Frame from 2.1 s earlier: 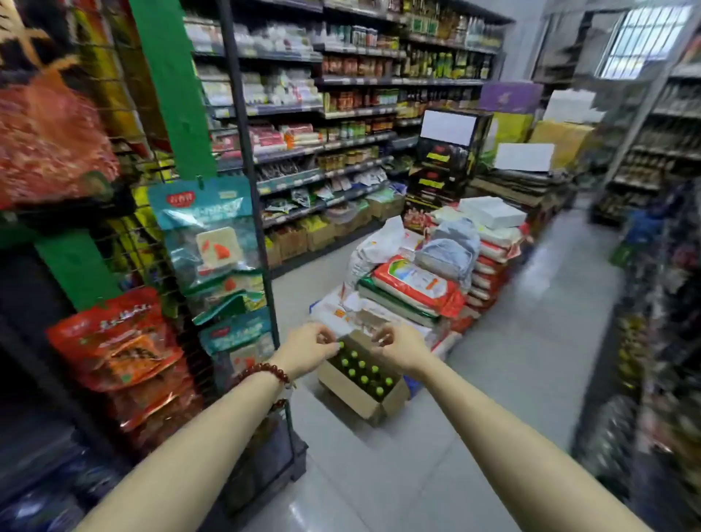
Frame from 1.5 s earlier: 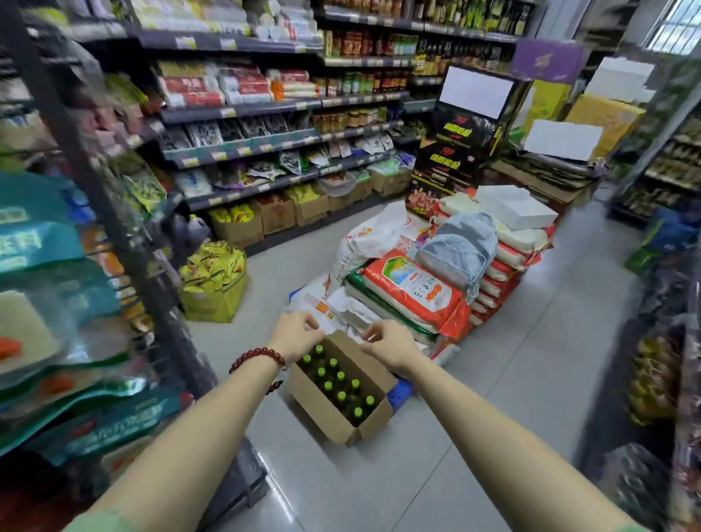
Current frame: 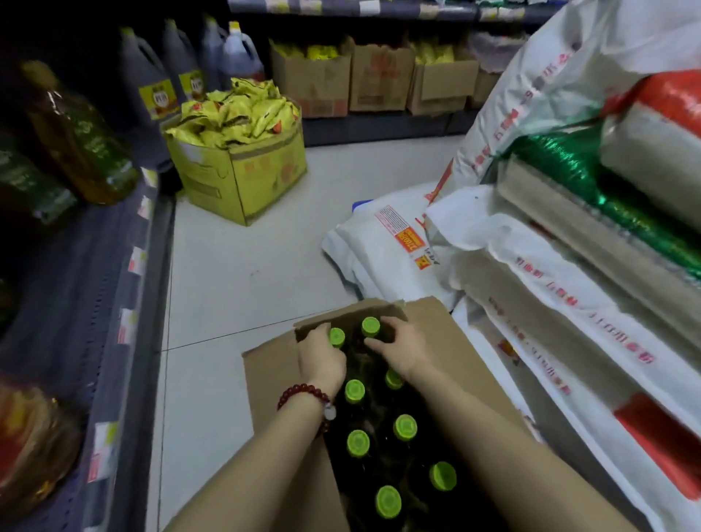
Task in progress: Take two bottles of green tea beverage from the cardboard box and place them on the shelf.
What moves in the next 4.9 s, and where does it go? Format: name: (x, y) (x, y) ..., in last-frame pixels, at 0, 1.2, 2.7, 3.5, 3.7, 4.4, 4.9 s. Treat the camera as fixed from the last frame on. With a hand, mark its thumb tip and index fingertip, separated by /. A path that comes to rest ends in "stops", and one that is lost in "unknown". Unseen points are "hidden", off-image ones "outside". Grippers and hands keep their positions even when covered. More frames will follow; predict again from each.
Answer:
green tea bottle: (336, 353) (343, 327) hidden hidden hidden hidden hidden
green tea bottle: (370, 346) (389, 316) hidden hidden hidden hidden hidden
left hand: (332, 345)/(333, 325) (372, 301)/(354, 290) unknown
right hand: (366, 339)/(373, 321) (374, 295)/(377, 279) unknown

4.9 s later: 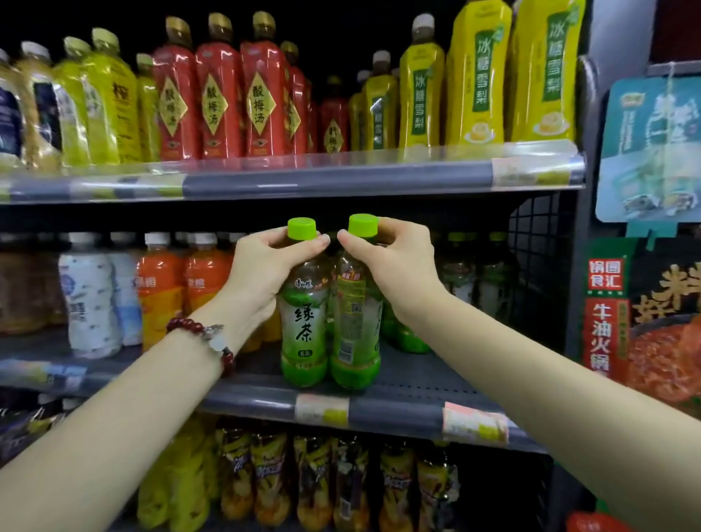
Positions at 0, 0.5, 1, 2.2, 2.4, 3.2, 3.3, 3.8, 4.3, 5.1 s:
green tea bottle: (303, 305) (283, 303) (289, 305) (275, 293) (275, 293) hidden hidden hidden hidden hidden
green tea bottle: (357, 305) (335, 309) (339, 308) (329, 304) stops
left hand: (329, 239)/(323, 232) (309, 245)/(307, 240) (311, 338)/(306, 312) (289, 324)/(289, 321) (325, 332)/(328, 322) outside outside outside outside outside
right hand: (337, 231)/(342, 228) (313, 242)/(327, 243) (315, 335)/(349, 307) (326, 339)/(348, 317) (351, 346)/(363, 327) outside outside outside outside outside

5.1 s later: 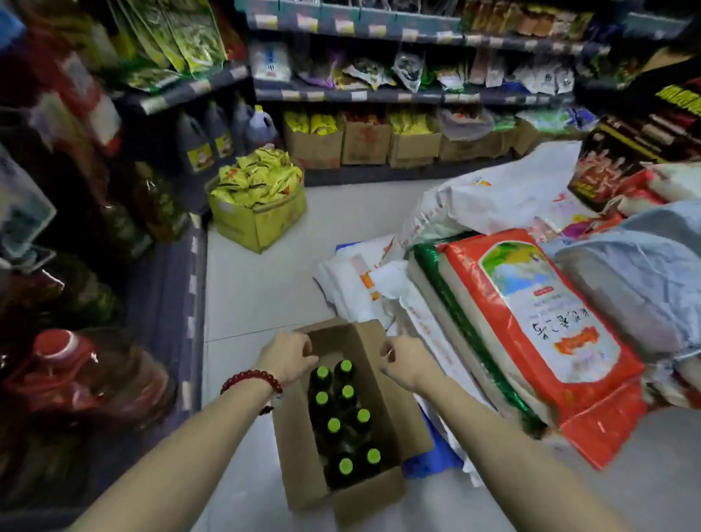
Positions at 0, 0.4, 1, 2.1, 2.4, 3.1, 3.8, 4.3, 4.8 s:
green tea bottle: (321, 383) (321, 383) (324, 376) (319, 332) (301, 219) hidden hidden hidden hidden
green tea bottle: (345, 376) (345, 376) (344, 372) (346, 327) (356, 217) hidden hidden hidden hidden
left hand: (318, 354)/(311, 352) (322, 372)/(317, 366) (318, 372)/(323, 363) (334, 317)/(331, 306) (322, 191)/(315, 175) unknown
right hand: (381, 362)/(384, 358) (352, 373)/(357, 370) (342, 369)/(345, 361) (342, 313)/(344, 307) (331, 182)/(343, 185) unknown

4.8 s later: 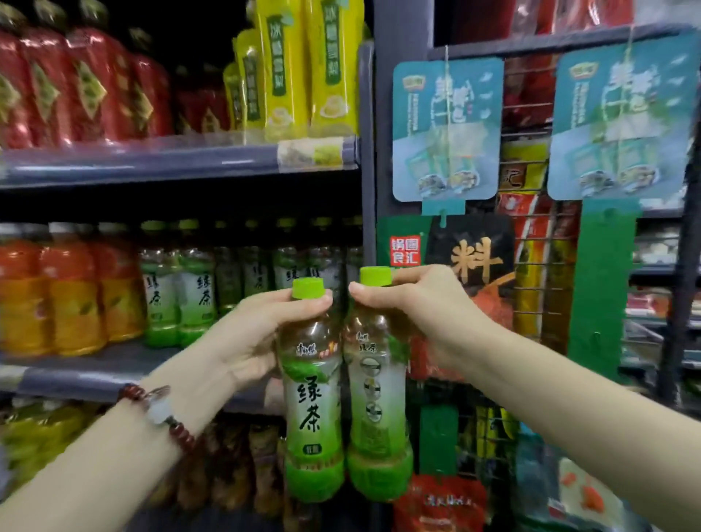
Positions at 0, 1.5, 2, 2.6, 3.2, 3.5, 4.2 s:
green tea bottle: (312, 393) (225, 294) (234, 293) (238, 288) (227, 284) (227, 284) hidden
green tea bottle: (378, 386) (261, 294) (270, 293) (267, 287) (267, 287) (267, 287) hidden
left hand: (335, 308)/(343, 300) (234, 283)/(237, 259) (237, 327)/(238, 309) (238, 319)/(222, 297) (232, 331)/(237, 301) (295, 363)/(304, 327) outside
right hand: (348, 297)/(357, 299) (245, 239)/(280, 228) (255, 324)/(287, 299) (249, 317)/(288, 296) (268, 339)/(288, 320) (324, 369)/(339, 349) outside

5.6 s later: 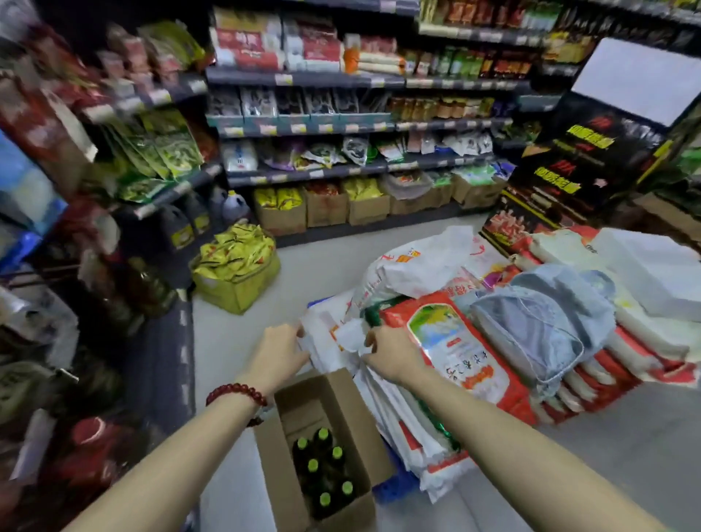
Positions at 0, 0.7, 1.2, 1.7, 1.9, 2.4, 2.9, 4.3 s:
green tea bottle: (302, 454) (302, 454) (302, 454) (303, 439) (308, 434) (306, 433) (301, 417) hidden
green tea bottle: (322, 445) (322, 445) (322, 446) (321, 435) (324, 427) (322, 429) (320, 408) hidden
left hand: (306, 347)/(302, 333) (306, 419)/(301, 410) (304, 451)/(297, 437) (296, 430)/(296, 424) (304, 427)/(302, 418) (313, 419)/(306, 414) (310, 398)/(306, 394) unknown
right hand: (363, 353)/(367, 349) (329, 422)/(329, 421) (321, 446)/(326, 432) (320, 429)/(324, 420) (319, 420)/(326, 410) (315, 417)/(320, 414) (310, 395)/(316, 387) unknown

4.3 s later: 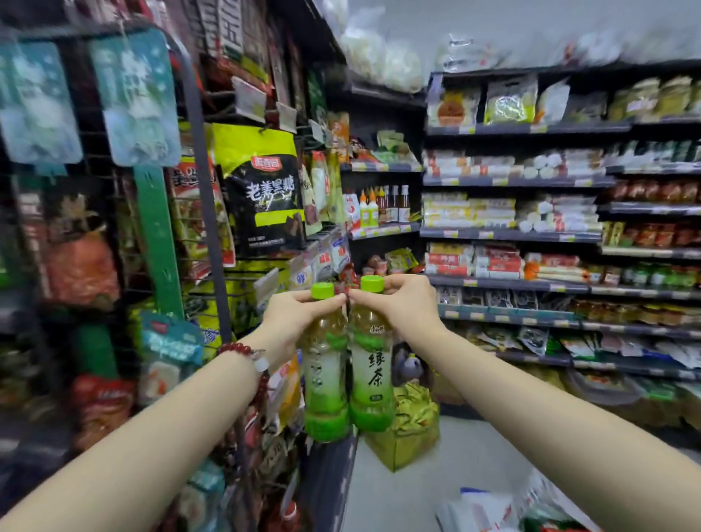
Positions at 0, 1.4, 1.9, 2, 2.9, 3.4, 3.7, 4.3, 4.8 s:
green tea bottle: (325, 365) outside outside outside outside outside outside outside outside
green tea bottle: (371, 356) outside outside outside outside outside outside outside outside
left hand: (346, 299)/(343, 299) outside outside outside outside outside outside outside outside/(1, 245)
right hand: (348, 289)/(365, 294) outside/(29, 238) outside outside outside outside outside outside/(41, 229) (14, 252)/(50, 239)

